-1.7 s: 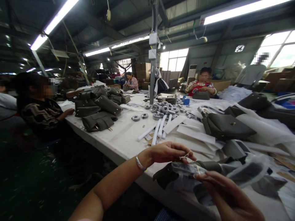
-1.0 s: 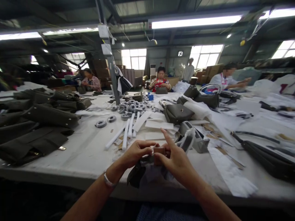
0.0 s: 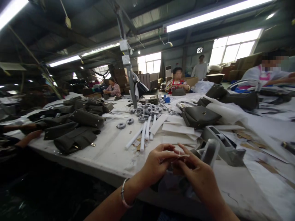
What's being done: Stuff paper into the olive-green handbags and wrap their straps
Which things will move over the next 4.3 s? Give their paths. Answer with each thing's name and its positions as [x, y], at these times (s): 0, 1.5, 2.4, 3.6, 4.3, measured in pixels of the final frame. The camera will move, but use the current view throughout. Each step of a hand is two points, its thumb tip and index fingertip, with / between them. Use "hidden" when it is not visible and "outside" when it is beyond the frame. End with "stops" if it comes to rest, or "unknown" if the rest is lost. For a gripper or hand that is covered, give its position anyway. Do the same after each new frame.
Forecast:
olive-green handbag with wrapped straps: [184, 175] [172, 168] [168, 167] [173, 166] [172, 167]
brown hang tag with string: [177, 166] [154, 148] [144, 145] [162, 171] [147, 179]
left hand: [176, 159]/[183, 157] [147, 147]/[141, 144] [138, 145]/[132, 141] [163, 158]/[161, 146] [155, 177]/[152, 176]
right hand: [179, 159]/[181, 143] [182, 157]/[172, 147] [177, 153]/[169, 144] [175, 146]/[166, 140] [179, 145]/[168, 139]

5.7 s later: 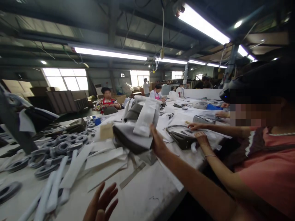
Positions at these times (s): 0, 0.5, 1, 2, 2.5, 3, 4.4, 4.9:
olive-green handbag with wrapped straps: [136, 129] [158, 115] stops
long white foam strip: [77, 166] [77, 166] [77, 166] [77, 166] [77, 166] [77, 166] [77, 166] [64, 157]
white foam tube: [31, 206] [31, 206] [31, 206] [31, 206] [31, 206] [31, 206] [31, 206] [18, 185]
right hand: [152, 121]/[144, 124] [140, 182]/[135, 179] [139, 198]/[134, 199] unknown

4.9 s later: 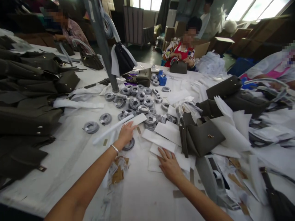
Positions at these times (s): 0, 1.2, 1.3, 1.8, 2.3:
stack of white foam sheets: [166, 147] [183, 144] [184, 144] [185, 138] [180, 133]
left hand: [131, 132]/[137, 126] [187, 156]/[182, 144] [190, 156]/[184, 144] [160, 137]/[163, 133] [154, 124]/[156, 115]
right hand: [161, 165]/[157, 158] [188, 141]/[187, 131] [188, 142]/[188, 131] [188, 143]/[189, 133] [185, 148]/[187, 136]

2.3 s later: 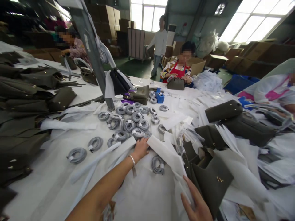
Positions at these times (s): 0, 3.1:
stack of white foam sheets: [177, 172] [186, 179]
right hand: [183, 195]/[185, 177] [222, 182]/[207, 175]

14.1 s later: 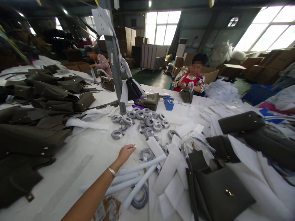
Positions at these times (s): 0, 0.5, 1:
small roll of clear tape: [132, 147] [147, 185] [150, 217]
left hand: [136, 147]/[136, 148] [143, 184]/[147, 182] [143, 213]/[150, 209]

